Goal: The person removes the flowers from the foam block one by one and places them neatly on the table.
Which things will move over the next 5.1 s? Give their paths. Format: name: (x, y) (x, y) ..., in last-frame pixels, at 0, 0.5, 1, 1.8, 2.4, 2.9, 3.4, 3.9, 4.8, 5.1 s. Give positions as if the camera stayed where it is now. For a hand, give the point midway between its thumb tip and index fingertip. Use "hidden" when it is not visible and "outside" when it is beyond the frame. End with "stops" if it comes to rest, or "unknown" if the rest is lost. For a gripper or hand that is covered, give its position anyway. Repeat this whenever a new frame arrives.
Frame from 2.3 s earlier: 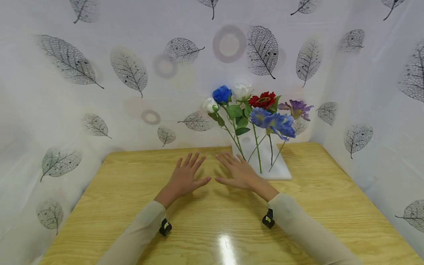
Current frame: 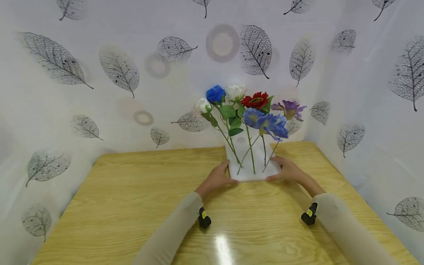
white foam block: (253, 160) (241, 165) (215, 170) (193, 170) stops
purple flower: (289, 113) (275, 116) (244, 118) (218, 119) (218, 119) (218, 119) (218, 120) (218, 119) (217, 119) (229, 125)
red flower: (256, 102) (240, 106) (207, 110) (178, 111) (178, 111) stops
white rose with leaves: (237, 96) (222, 99) (187, 103) (161, 103) (160, 103) stops
left hand: (234, 170) (220, 176) (193, 181) (170, 182) (170, 177) (172, 177) stops
right hand: (269, 168) (257, 173) (232, 177) (208, 179) (209, 174) (207, 158) (206, 162) stops

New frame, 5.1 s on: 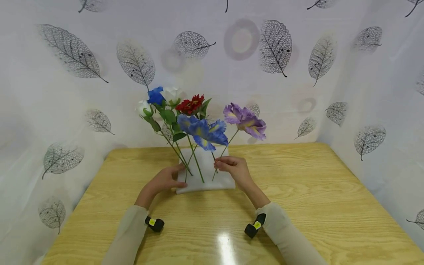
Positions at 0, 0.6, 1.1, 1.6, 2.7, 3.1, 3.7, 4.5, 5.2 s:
purple flower: (244, 124) (235, 116) (242, 120) (240, 118) (245, 114) (247, 115) (246, 126) (241, 143) (243, 147)
right hand: (216, 161) (216, 160) (217, 159) (218, 159) (223, 155) (236, 156) (250, 167) (248, 177) (246, 180)

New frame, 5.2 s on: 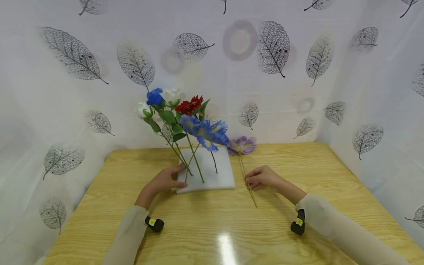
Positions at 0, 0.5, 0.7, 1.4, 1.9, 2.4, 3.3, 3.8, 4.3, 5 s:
red flower: (191, 107) (191, 107) (191, 107) (191, 107) (191, 107) (190, 108) (192, 106) (194, 99) (205, 99) (230, 108)
right hand: (246, 180) (246, 179) (246, 179) (234, 161) (217, 164) (214, 167) (213, 166) (213, 164) (223, 164) (252, 174)

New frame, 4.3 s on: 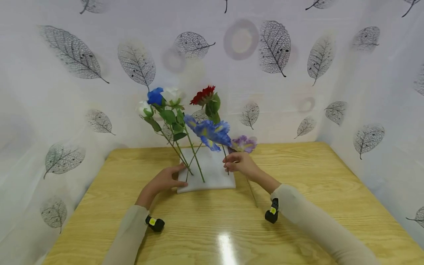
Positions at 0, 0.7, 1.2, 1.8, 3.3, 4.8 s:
red flower: (205, 99) (231, 108) (247, 121) (250, 136) (251, 142) (255, 143)
right hand: (224, 163) (252, 174) (272, 184) (273, 191) (259, 195) (250, 180)

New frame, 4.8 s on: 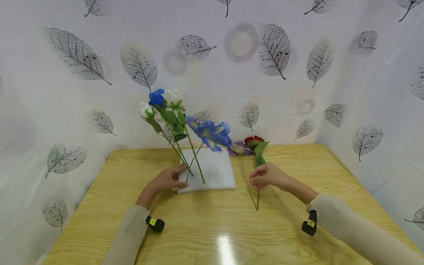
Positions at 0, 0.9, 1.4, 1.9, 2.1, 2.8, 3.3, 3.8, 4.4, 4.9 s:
white rose with leaves: (174, 101) (174, 101) (174, 101) (176, 101) (176, 101) (178, 100) (178, 99) (180, 95) (191, 90) (198, 87)
right hand: (250, 181) (209, 172) (202, 177) (201, 179) (200, 180) (200, 180) (200, 179) (201, 176) (205, 174) (213, 171)

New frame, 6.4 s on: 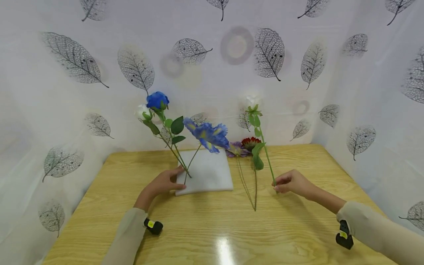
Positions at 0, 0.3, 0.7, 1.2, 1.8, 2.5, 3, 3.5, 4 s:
white rose with leaves: (253, 106) (257, 113) (264, 120) (264, 130) (265, 139) (268, 145) stops
right hand: (273, 187) (281, 194) (287, 201) (291, 210) (288, 214) (279, 212) (277, 211) (276, 208) (264, 195)

